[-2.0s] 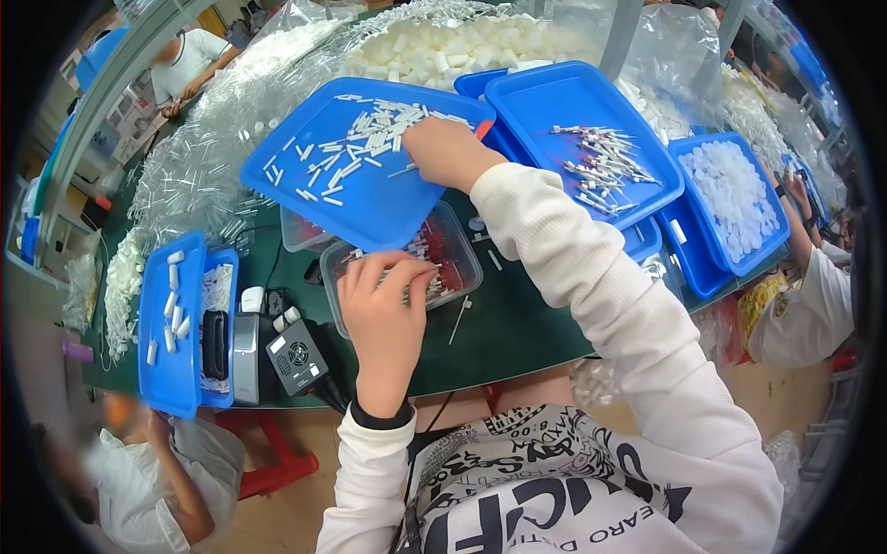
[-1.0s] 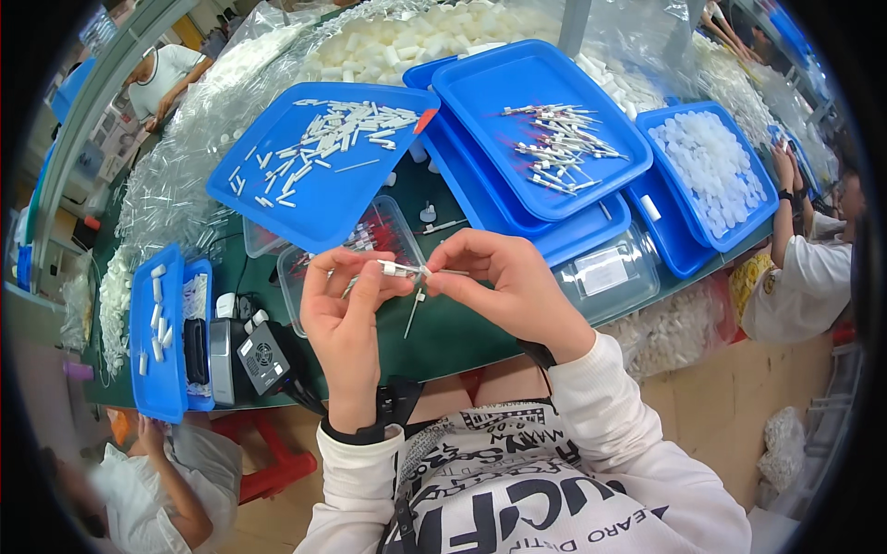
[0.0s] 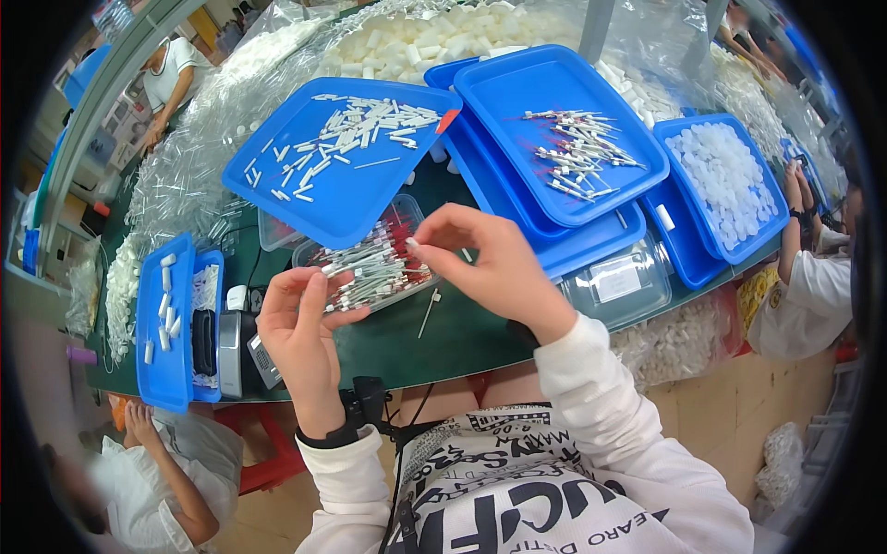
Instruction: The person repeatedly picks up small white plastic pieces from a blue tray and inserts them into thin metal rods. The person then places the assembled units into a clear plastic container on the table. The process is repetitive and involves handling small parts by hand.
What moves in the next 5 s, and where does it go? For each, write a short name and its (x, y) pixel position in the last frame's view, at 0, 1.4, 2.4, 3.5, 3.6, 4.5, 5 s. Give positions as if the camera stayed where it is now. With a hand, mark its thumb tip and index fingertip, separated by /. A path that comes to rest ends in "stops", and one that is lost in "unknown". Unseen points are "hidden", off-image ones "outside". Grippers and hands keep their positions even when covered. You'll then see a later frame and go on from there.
thin rod with white cap and red tip: (337, 280) (514, 327) (568, 142) hidden hidden hidden hidden
small white plastic sleeve: (413, 244) (531, 325) hidden hidden hidden hidden hidden
thin rod with white cap and red tip: hidden hidden hidden (308, 250) (308, 248) (361, 280) (474, 295)
small white plastic sleeve: hidden hidden hidden hidden hidden (342, 128) (508, 288)
left hand: (317, 278)/(319, 270) (493, 336)/(489, 324) (379, 273)/(378, 254) (305, 254)/(312, 254) (299, 255)/(311, 252) (355, 285)/(361, 275) (445, 305)/(453, 295)
right hand: (420, 256)/(422, 249) (544, 329)/(540, 311) (569, 149)/(577, 138) (365, 166)/(343, 154) (366, 173)/(342, 166) (348, 159)/(345, 148) (517, 296)/(503, 273)

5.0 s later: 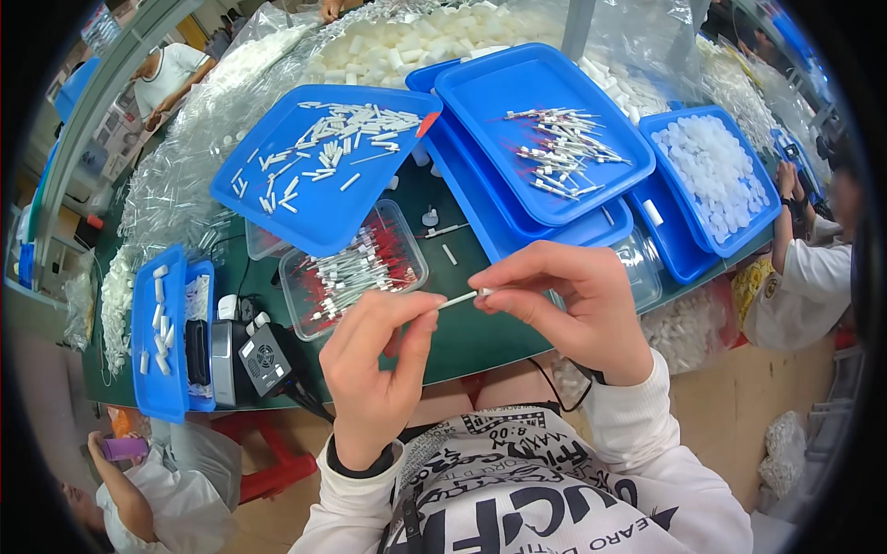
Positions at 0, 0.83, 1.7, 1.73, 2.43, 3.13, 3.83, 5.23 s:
thin rod with white cap and red tip: (452, 301) (482, 302) (474, 331) (473, 333) (484, 337) (491, 356) (560, 161) hidden
small white plastic sleeve: (485, 292) (499, 298) (489, 330) (488, 332) (502, 336) (498, 355) hidden hidden
left hand: (424, 311)/(432, 301) (466, 319)/(460, 297) (451, 338)/(449, 333) (450, 340)/(449, 335) (452, 348)/(451, 342) (467, 366)/(467, 359) (346, 291)/(342, 270) (313, 300)/(318, 278)
right hand: (495, 300)/(479, 277) (507, 304)/(512, 291) (492, 332)/(497, 319) (491, 334)/(496, 320) (494, 346)/(495, 329) (510, 357)/(498, 335) (558, 170)/(555, 163) (374, 133)/(362, 127)

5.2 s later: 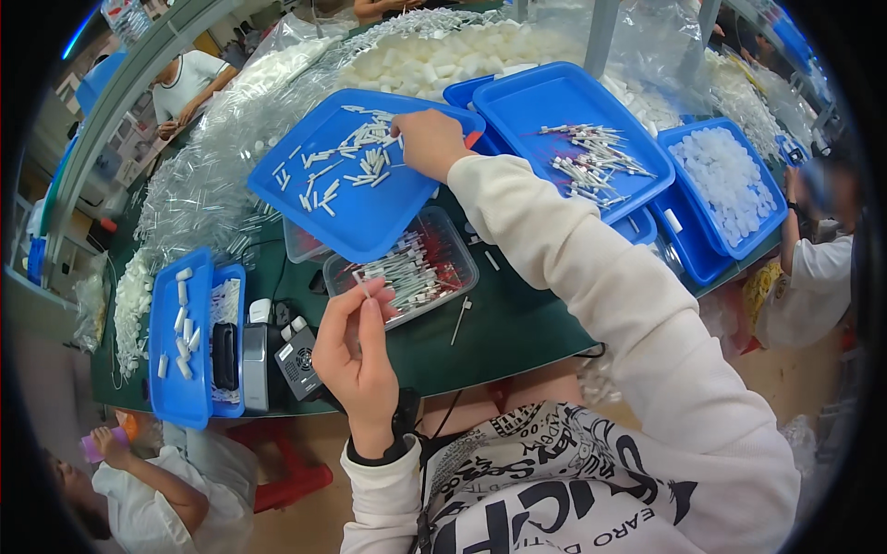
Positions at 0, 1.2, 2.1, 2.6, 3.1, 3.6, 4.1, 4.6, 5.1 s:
thin rod with white cap and red tip: (364, 288) (540, 302) (565, 327) (547, 322) (546, 325) (539, 327) (537, 338) (538, 324) (565, 135)
small white plastic sleeve: (398, 134) (568, 292) (594, 318) (563, 314) (556, 321) (546, 324) (547, 325) (548, 325) hidden
left hand: (368, 300)/(372, 279) (501, 322)/(519, 299) (524, 346)/(547, 318) (538, 330)/(536, 312) (529, 332)/(539, 317) (522, 336)/(532, 317) (521, 342)/(532, 326) (510, 337)/(520, 303) (407, 290)/(405, 277)
right hand: (410, 144)/(398, 139) (578, 295)/(569, 261) (598, 318)/(596, 289) (580, 316)/(582, 294) (568, 321)/(571, 311) (556, 326)/(553, 316) (544, 342)/(547, 330) (548, 331)/(551, 322) (557, 147)/(559, 123)

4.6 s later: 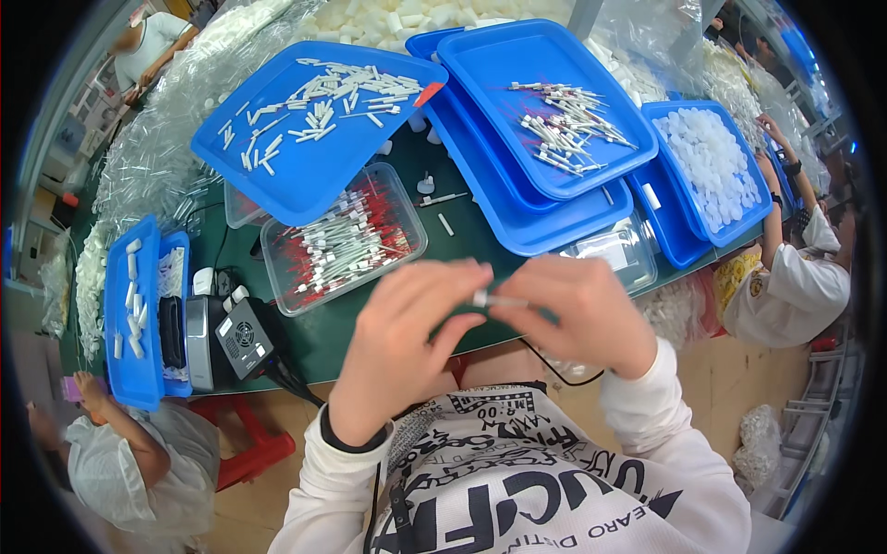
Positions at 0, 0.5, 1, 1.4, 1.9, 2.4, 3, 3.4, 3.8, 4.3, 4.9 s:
thin rod with white cap and red tip: (496, 301) (542, 92) hidden hidden hidden hidden hidden hidden hidden hidden hidden
thin rod with white cap and red tip: hidden hidden (321, 262) (424, 269) (508, 286) (495, 273) (491, 305) (478, 306) (541, 162) hidden hidden
small white plastic sleeve: hidden hidden hidden (444, 255) (525, 284) (519, 269) (499, 301) hidden hidden hidden hidden
left hand: (463, 313)/(476, 276) (354, 254)/(352, 239) (333, 244)/(332, 240) (395, 278)/(402, 267) (484, 296)/(489, 284) (466, 288)/(471, 269) (471, 308)/(485, 293) (463, 309)/(473, 297) (338, 248)/(339, 229) (353, 245)/(347, 237) (367, 252)/(337, 210)
right hand: (508, 310)/(511, 299) (531, 104)/(536, 79) (376, 108)/(376, 103) (458, 262)/(449, 243) (536, 289)/(529, 272) (532, 274)/(532, 263) (508, 305)/(510, 292) (491, 303)/(493, 297) (547, 168)/(558, 166) (442, 109)/(424, 106) (392, 112)/(397, 109)

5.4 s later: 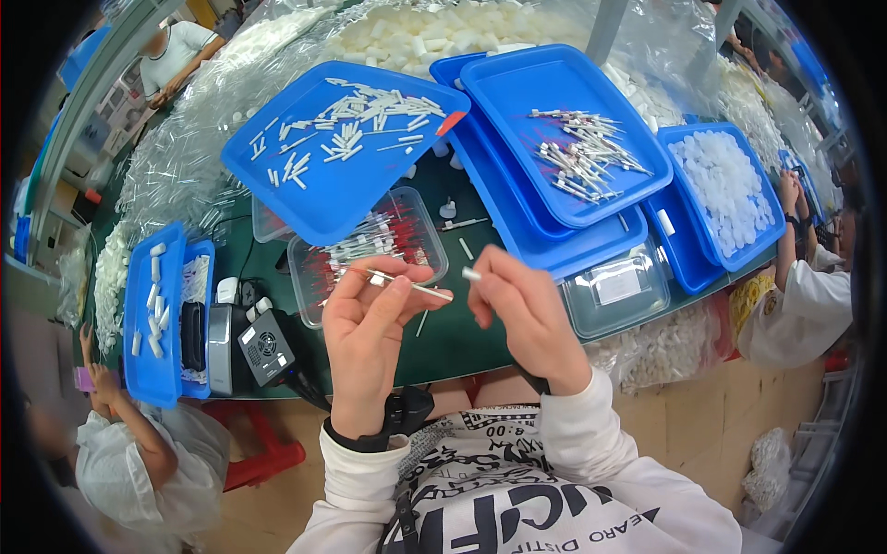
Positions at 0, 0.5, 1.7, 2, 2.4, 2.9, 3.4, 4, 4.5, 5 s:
thin rod with white cap and red tip: (409, 285) (472, 291) (513, 345) (515, 350) (505, 329) (488, 323) (555, 112) hidden hidden hidden
small white plastic sleeve: (471, 276) (518, 302) (525, 342) (527, 348) (513, 327) (497, 323) hidden hidden hidden hidden
thin rod with white cap and red tip: hidden hidden hidden hidden hidden hidden hidden (367, 252) (466, 309) (487, 323)
small white plastic sleeve: hidden hidden hidden hidden hidden hidden hidden hidden (484, 303) (528, 311)
left hand: (395, 282)/(399, 261) (460, 286)/(445, 268) (497, 348)/(501, 336) (495, 349)/(501, 340) (476, 336)/(476, 325) (477, 334)/(473, 300) (377, 279)/(370, 267) (366, 266)/(382, 252) (451, 318)/(463, 309) (481, 350)/(487, 304)
right hand: (480, 276)/(484, 296) (516, 313)/(511, 293) (530, 346)/(536, 337) (529, 354)/(534, 339) (543, 328)/(540, 315) (498, 330)/(504, 319) (562, 117)/(575, 111) (421, 108)/(417, 95) (496, 306)/(484, 279) (531, 322)/(531, 306)

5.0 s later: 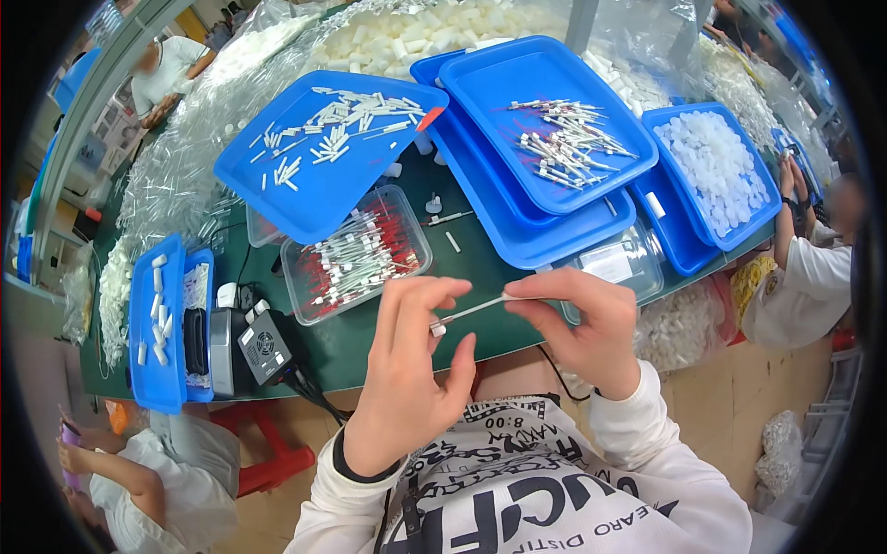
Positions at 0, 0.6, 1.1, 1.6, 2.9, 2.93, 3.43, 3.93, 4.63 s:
thin rod with white cap and red tip: (470, 310) (486, 303) (498, 325) (515, 187) hidden hidden hidden hidden hidden
small white plastic sleeve: (511, 296) (509, 299) (508, 322) (525, 187) hidden hidden hidden hidden hidden
thin rod with white cap and red tip: hidden hidden hidden hidden (358, 258) (356, 257) (372, 312) (444, 321) (489, 317)
small white plastic sleeve: hidden hidden hidden hidden hidden hidden (370, 78) (501, 309) (517, 309)
left hand: (466, 337)/(467, 290) (462, 318)/(461, 297) (466, 326)/(467, 317) (393, 243)/(387, 223) (341, 284)/(339, 262) (343, 286)/(339, 265) (360, 325)/(335, 312) (416, 336)/(379, 325) (468, 331)/(456, 321)
right hand: (515, 308)/(513, 291) (510, 305)/(517, 291) (501, 335)/(503, 297) (525, 186)/(515, 186) (390, 110)/(390, 98) (393, 113)/(393, 102) (372, 96)/(374, 85) (505, 316)/(493, 300) (530, 312)/(516, 293)

